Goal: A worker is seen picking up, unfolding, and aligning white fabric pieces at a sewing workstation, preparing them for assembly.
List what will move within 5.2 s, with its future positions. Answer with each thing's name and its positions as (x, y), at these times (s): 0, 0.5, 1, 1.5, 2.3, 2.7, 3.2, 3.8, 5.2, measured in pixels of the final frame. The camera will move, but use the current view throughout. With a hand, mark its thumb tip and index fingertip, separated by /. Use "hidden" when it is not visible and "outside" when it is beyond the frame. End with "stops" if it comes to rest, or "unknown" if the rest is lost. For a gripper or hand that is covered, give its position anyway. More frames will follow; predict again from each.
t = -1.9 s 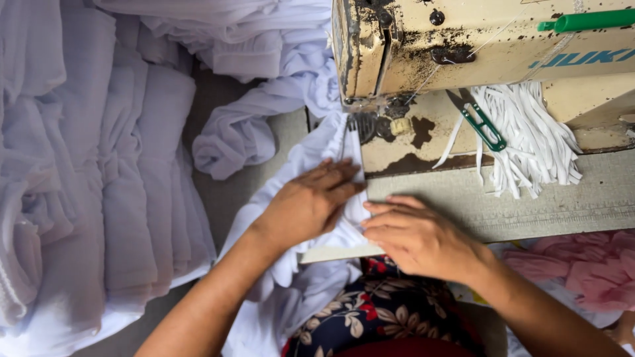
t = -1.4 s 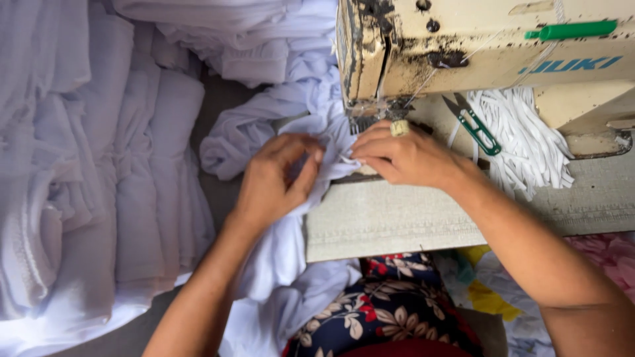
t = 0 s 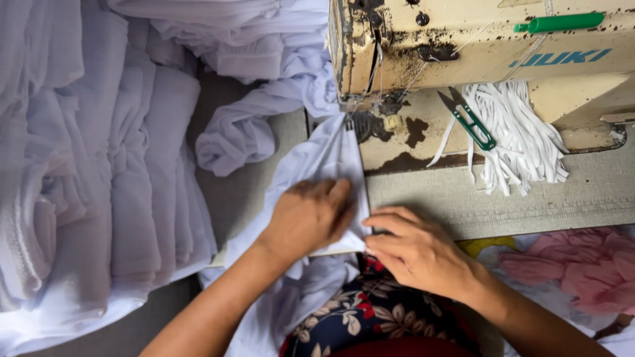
white fabric piece: (303, 178) (302, 176) (296, 190) (298, 182) (298, 175) (301, 179) (281, 140) (269, 152) (269, 152)
white fabric piece: hidden hidden hidden hidden hidden hidden hidden (283, 301) (288, 332)
left hand: (352, 211)/(345, 205) (337, 172)/(346, 160) (353, 280)/(338, 275) (346, 201)/(363, 181) (353, 231)/(343, 230) (344, 216)/(362, 195) (332, 146)/(338, 137) (317, 317)/(319, 306) (279, 308)/(293, 303)
right hand: (370, 249)/(367, 245) (364, 200)/(355, 199) (370, 223)/(355, 204) (366, 262)/(361, 254) (356, 245)/(352, 237) (367, 252)/(359, 243) (351, 179)/(338, 174) (375, 292)/(366, 284) (357, 315)/(367, 310)

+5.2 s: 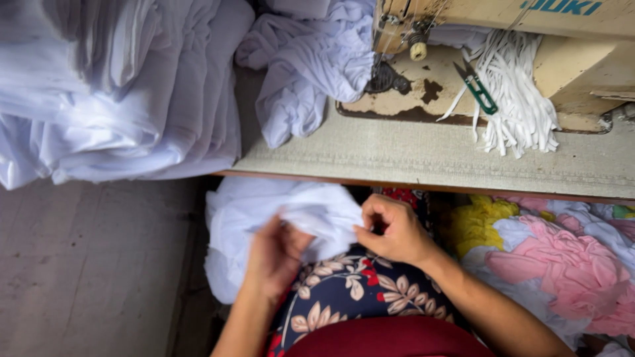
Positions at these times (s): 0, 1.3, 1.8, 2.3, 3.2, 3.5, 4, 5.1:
white fabric piece: (293, 218) (292, 211) (328, 227) (337, 189) (377, 147) (379, 138) (381, 126) (381, 126)
white elastic strip: hidden hidden hidden hidden hidden hidden (513, 63) (354, 106)
left hand: (284, 211)/(296, 211) (249, 216)/(268, 170) (392, 250)/(439, 214) (374, 196)/(378, 142) (365, 60)/(364, 56) (360, 48)/(363, 49) (352, 77)/(361, 73) (247, 97)/(255, 94)
right hand: (353, 226)/(364, 220) (409, 236)/(398, 223) (391, 240)/(387, 236) (388, 215)/(386, 180) (390, 69)/(407, 78) (471, 66)/(480, 76) (519, 51)/(519, 54) (467, 119)/(461, 113)

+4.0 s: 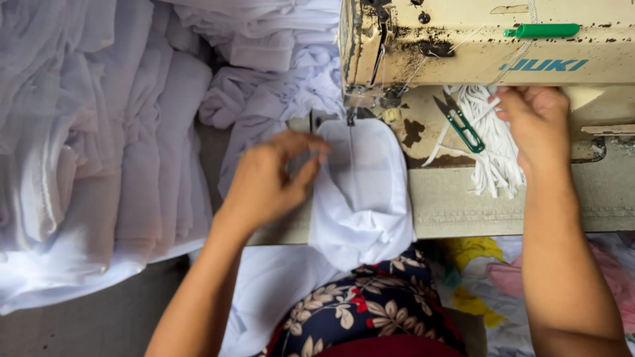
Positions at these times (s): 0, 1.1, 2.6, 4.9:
white elastic strip: (495, 102) (330, 170) (358, 192) hidden
left hand: (321, 159)/(330, 151) (211, 181)/(219, 176) (350, 137)/(351, 133) (378, 154)/(365, 118)
right hand: (500, 89)/(500, 93) (452, 164)/(445, 158) (357, 144)/(356, 142) (541, 122)/(542, 126)

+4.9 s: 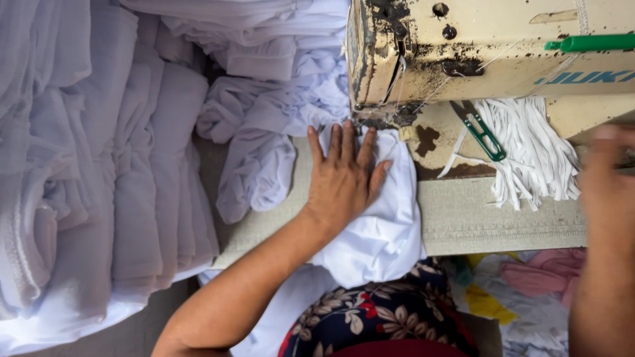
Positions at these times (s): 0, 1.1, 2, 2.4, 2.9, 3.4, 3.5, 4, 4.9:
white fabric piece: (375, 213) (335, 210) (342, 199) (293, 212) (298, 213) (290, 202) (289, 194) (292, 182) (309, 213)
green thread snips: (480, 132) (396, 133) (467, 127) stops
left hand: (389, 166)/(374, 126) (358, 159)/(371, 145) (327, 257)/(337, 214) (330, 195)/(347, 157) (367, 293)/(372, 273) (359, 214)/(341, 211) (349, 198)/(359, 185) (341, 163)/(354, 146) (340, 188)/(349, 174)
right hand: (574, 127)/(575, 133) (386, 138)/(397, 134) (386, 198)/(395, 190) (337, 273)/(350, 268) (383, 253)/(386, 220) (371, 257)/(367, 249) (368, 257)/(359, 246) (372, 198)/(357, 199) (354, 262)/(356, 251)

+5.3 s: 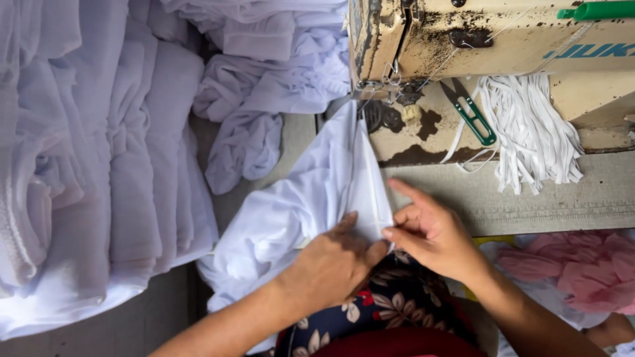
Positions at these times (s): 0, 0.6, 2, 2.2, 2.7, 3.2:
white fabric piece: (303, 203) (296, 178) (311, 200) (309, 196) (302, 174) (298, 159)
left hand: (365, 268)/(385, 245) (353, 188)/(369, 171) (381, 275)/(384, 246) (386, 273)/(384, 244) (355, 188)/(371, 165) (345, 159)/(353, 147)
right hand: (386, 238)/(383, 188) (375, 227)/(362, 222) (387, 232)/(386, 200) (388, 239)/(373, 223) (374, 235)/(365, 228) (369, 163)/(357, 158)

